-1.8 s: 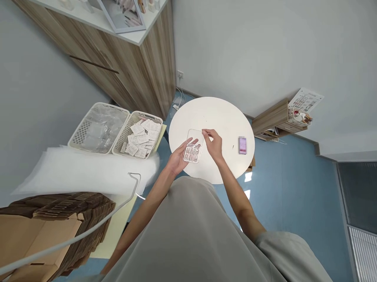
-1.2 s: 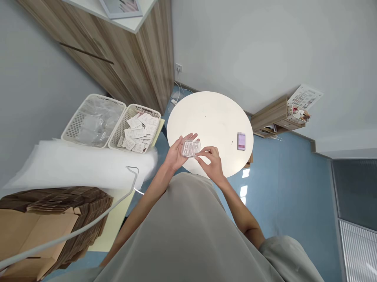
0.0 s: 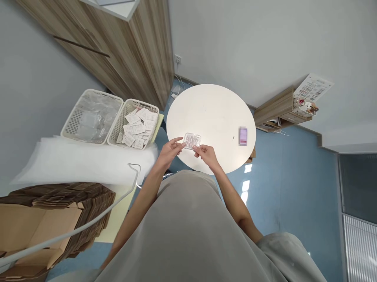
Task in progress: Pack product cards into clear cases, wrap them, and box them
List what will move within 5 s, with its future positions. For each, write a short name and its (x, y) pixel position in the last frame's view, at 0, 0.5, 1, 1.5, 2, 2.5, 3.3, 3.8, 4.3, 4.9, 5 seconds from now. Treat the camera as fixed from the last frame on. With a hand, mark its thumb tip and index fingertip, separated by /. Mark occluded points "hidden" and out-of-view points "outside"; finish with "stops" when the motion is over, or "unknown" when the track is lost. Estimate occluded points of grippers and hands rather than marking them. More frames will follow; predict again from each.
clear plastic case with product card: (191, 141) (185, 146) (186, 150) stops
white foam wrap sheet: hidden hidden hidden hidden (78, 161) (77, 164) (163, 144) (202, 148) (208, 146) stops
left hand: (186, 143)/(184, 138) (183, 148)/(181, 146) (184, 154)/(182, 151) (161, 160)/(160, 157) (128, 174)/(127, 168) (126, 175)/(129, 173) (172, 159)/(174, 159) (199, 156)/(202, 157) (202, 163)/(205, 157) (188, 156)/(190, 146) (183, 156)/(187, 147)
right hand: (193, 146)/(196, 154) (187, 151)/(189, 155) (190, 156)/(190, 158) (166, 159)/(164, 158) (138, 164)/(142, 158) (127, 162)/(137, 160) (182, 146)/(185, 148) (210, 154)/(212, 155) (212, 151)/(217, 152) (216, 159)/(219, 160) (216, 157)/(220, 159)

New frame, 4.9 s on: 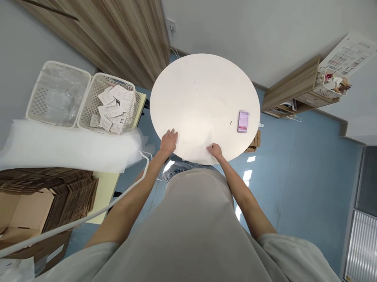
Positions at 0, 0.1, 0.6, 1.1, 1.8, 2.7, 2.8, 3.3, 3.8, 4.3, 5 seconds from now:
clear plastic case with product card: (176, 138) (175, 138) (190, 141) (194, 145) hidden hidden hidden hidden hidden hidden hidden
white foam wrap sheet: (197, 136) (197, 136) (201, 138) (202, 135) (194, 134) (191, 134) (191, 134) (191, 135) (191, 141) (193, 139) (190, 131)
left hand: (174, 144)/(179, 133) (169, 144)/(175, 134) (187, 148)/(189, 137) (190, 150)/(194, 141) (188, 144)/(187, 145) (185, 143)/(185, 144) (184, 143)/(185, 144) (184, 144)/(189, 142) (196, 158)/(194, 143) (188, 152)/(192, 141) (188, 138)/(186, 139)
right hand: (208, 148)/(211, 150) (208, 146)/(212, 148) (211, 149)/(213, 149) (206, 151)/(206, 154) (187, 153)/(187, 153) (195, 145)/(196, 149) (194, 145)/(195, 150) (196, 145)/(198, 146) (196, 144)/(198, 145) (202, 145)/(197, 140) (196, 136)/(196, 138)

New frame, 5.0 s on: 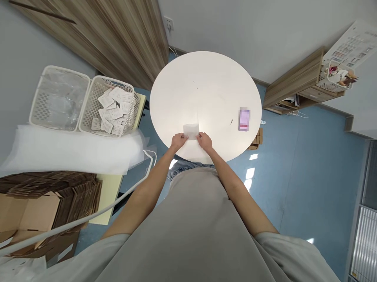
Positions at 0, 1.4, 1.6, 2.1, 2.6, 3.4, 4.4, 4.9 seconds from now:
white foam wrap sheet: (191, 131) (192, 139) (192, 138) (194, 137) (196, 134) (195, 137) (195, 138) (180, 139)
left hand: (188, 137)/(187, 138) (193, 152)/(193, 144) (193, 145)/(192, 142) (192, 140)/(188, 139) (193, 144)/(196, 136) (194, 141)/(192, 143) (192, 143)/(189, 141) (176, 143)/(175, 140)
right hand: (197, 136)/(197, 138) (197, 152)/(195, 145) (198, 145)/(196, 142) (198, 137)/(199, 134) (196, 145)/(195, 136) (200, 139)/(200, 137) (197, 143)/(200, 140) (181, 143)/(185, 142)

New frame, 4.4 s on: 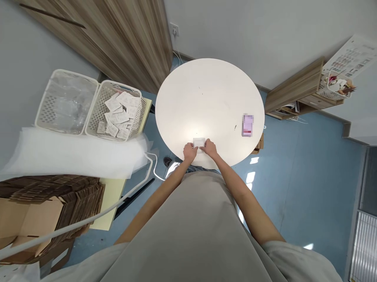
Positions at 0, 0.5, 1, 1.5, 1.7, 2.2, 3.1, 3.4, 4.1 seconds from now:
white foam wrap sheet: (199, 143) (184, 143) (172, 142) stops
brown cardboard mailer box: hidden hidden hidden hidden hidden outside outside outside (3, 202)
left hand: (197, 147)/(193, 145) (180, 148)/(179, 144) (166, 146)/(165, 141) (151, 164)/(148, 160) (134, 179)/(130, 177) (68, 211)/(55, 212) (54, 212)/(61, 215) outside/(4, 237) (70, 202)/(82, 194)
right hand: (201, 147)/(205, 144) (186, 148)/(189, 146) (174, 145)/(179, 144) (167, 155)/(174, 154) (159, 164)/(165, 162) (112, 193)/(121, 186) (84, 209)/(82, 204) (71, 215)/(78, 209) (78, 175)/(106, 173)

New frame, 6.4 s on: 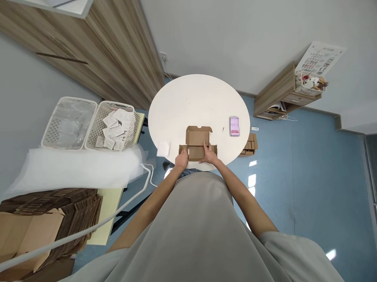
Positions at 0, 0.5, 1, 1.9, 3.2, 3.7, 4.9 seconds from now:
white foam wrap sheet: (163, 150) (163, 150) (163, 150) (163, 150) hidden (164, 148) (201, 150)
left hand: (186, 156)/(186, 149) (187, 153)/(188, 150) (190, 153)/(187, 152) (188, 155)/(187, 155) (188, 153)/(189, 153) (172, 147)/(165, 144) (195, 150)/(194, 144)
right hand: (197, 164)/(204, 141) (196, 159)/(203, 142) (196, 160)/(203, 142) (198, 160)/(203, 142) (211, 152)/(211, 155) (212, 151)/(214, 156) (207, 149)/(206, 149)

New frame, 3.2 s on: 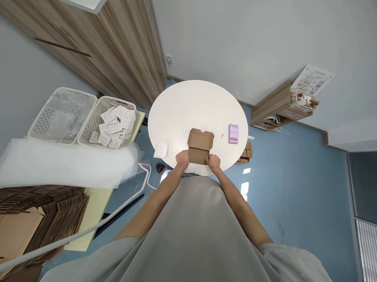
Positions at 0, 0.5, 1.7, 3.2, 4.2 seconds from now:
white foam wrap sheet: hidden (162, 149) (200, 155) (201, 151) hidden
brown cardboard mailer box: (200, 148) (199, 149) (199, 149) (202, 148) (200, 158)
left hand: (186, 157)/(187, 157) (170, 149)/(163, 146) (194, 154)/(192, 148) (195, 144)/(192, 133) (189, 165)/(191, 163)
right hand: (209, 158)/(209, 160) (210, 156)/(212, 162) (205, 154)/(205, 154) (211, 147)/(214, 140) (205, 170)/(206, 169)

